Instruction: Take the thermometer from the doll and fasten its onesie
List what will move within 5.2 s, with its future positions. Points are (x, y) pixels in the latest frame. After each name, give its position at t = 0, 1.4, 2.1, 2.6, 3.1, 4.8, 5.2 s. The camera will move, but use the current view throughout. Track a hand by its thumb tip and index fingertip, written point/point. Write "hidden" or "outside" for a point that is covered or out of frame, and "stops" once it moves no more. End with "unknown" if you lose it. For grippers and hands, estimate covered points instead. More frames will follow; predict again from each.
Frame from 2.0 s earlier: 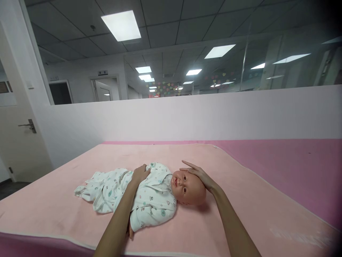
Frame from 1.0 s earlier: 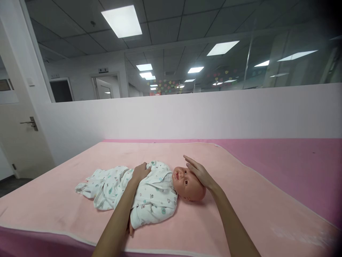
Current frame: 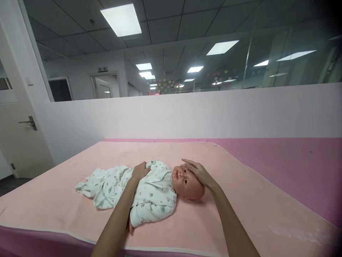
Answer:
glass thermometer with blue end: hidden hidden hidden hidden hidden (162, 169) (156, 163)
left hand: (150, 166)/(148, 167) (150, 166)/(148, 167) (150, 167)/(148, 167) (149, 167)/(148, 167) (150, 167)/(148, 166) (153, 165)/(156, 165) (139, 166)/(142, 165)
right hand: (186, 163)/(182, 159) (185, 165)/(181, 169) (186, 165)/(182, 165) (185, 165)/(181, 166) (185, 165)/(181, 169) (171, 164)/(168, 163) (171, 157)/(171, 155)

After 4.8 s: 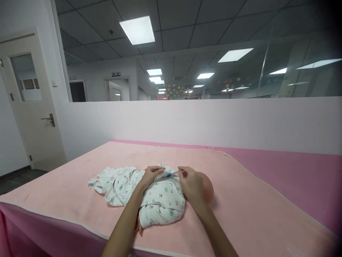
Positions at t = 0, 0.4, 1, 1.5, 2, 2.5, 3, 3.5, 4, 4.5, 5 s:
glass thermometer with blue end: (172, 174) (167, 167) (222, 221) (213, 216) (220, 225) stops
white patterned baby onesie: (144, 193) (144, 193) (144, 193) (144, 193) (138, 192) stops
left hand: (162, 169)/(164, 169) (150, 169)/(152, 168) (167, 171)/(169, 170) (171, 179)/(171, 172) (168, 175)/(169, 170) (170, 178)/(170, 173) (171, 181)/(171, 173) (172, 183)/(172, 175) (171, 183)/(172, 174) (171, 183)/(172, 176) (170, 182)/(171, 179)
right hand: (181, 169)/(177, 169) (183, 163)/(182, 160) (247, 243)/(236, 229) (213, 214)/(211, 210) (173, 187)/(166, 175) (173, 182)/(168, 177) (172, 182)/(168, 178) (172, 182)/(168, 178) (174, 183)/(168, 179) (177, 187)/(168, 178) (175, 184)/(168, 179)

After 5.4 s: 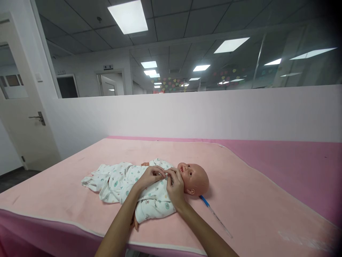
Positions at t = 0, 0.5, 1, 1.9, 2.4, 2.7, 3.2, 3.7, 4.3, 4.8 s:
left hand: (166, 176)/(167, 177) (167, 181)/(168, 177) (166, 180)/(167, 179) (167, 177)/(166, 177) (160, 165)/(161, 169) (156, 162)/(160, 168) (156, 162)/(161, 169) (167, 176)/(167, 175) (167, 180)/(168, 178) (151, 164)/(153, 168)
right hand: (170, 175)/(164, 173) (170, 175)/(167, 171) (170, 178)/(163, 172) (170, 178)/(164, 173) (170, 179)/(163, 174) (168, 180)/(163, 174) (169, 179)/(164, 172) (172, 178)/(167, 176) (177, 178)/(169, 178) (168, 181)/(162, 182)

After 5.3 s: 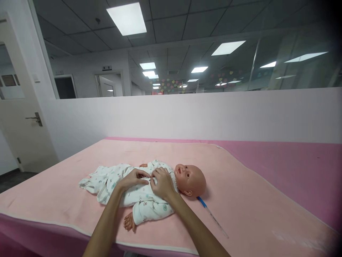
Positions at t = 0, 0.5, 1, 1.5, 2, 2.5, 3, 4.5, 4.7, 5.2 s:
left hand: (148, 183)/(151, 178) (149, 182)/(151, 177) (150, 181)/(152, 178) (150, 181)/(152, 179) (150, 181)/(153, 179) (150, 181)/(151, 179) (151, 184)/(149, 181) (141, 175)/(140, 182) (141, 186)/(140, 183) (138, 188)/(140, 182)

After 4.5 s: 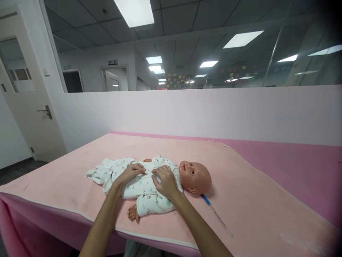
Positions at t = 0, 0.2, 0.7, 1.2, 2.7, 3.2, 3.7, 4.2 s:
left hand: (146, 170)/(145, 176) (145, 180)/(145, 178) (142, 182)/(144, 177) (143, 180)/(143, 178) (140, 179)/(141, 178) (141, 177)/(142, 177) (141, 174)/(145, 175) (143, 181)/(143, 178)
right hand: (154, 176)/(152, 174) (155, 176)/(152, 175) (155, 175)/(153, 175) (155, 175)/(153, 175) (154, 178)/(145, 178) (154, 177)/(145, 177) (154, 178)/(147, 177) (153, 177)/(149, 177)

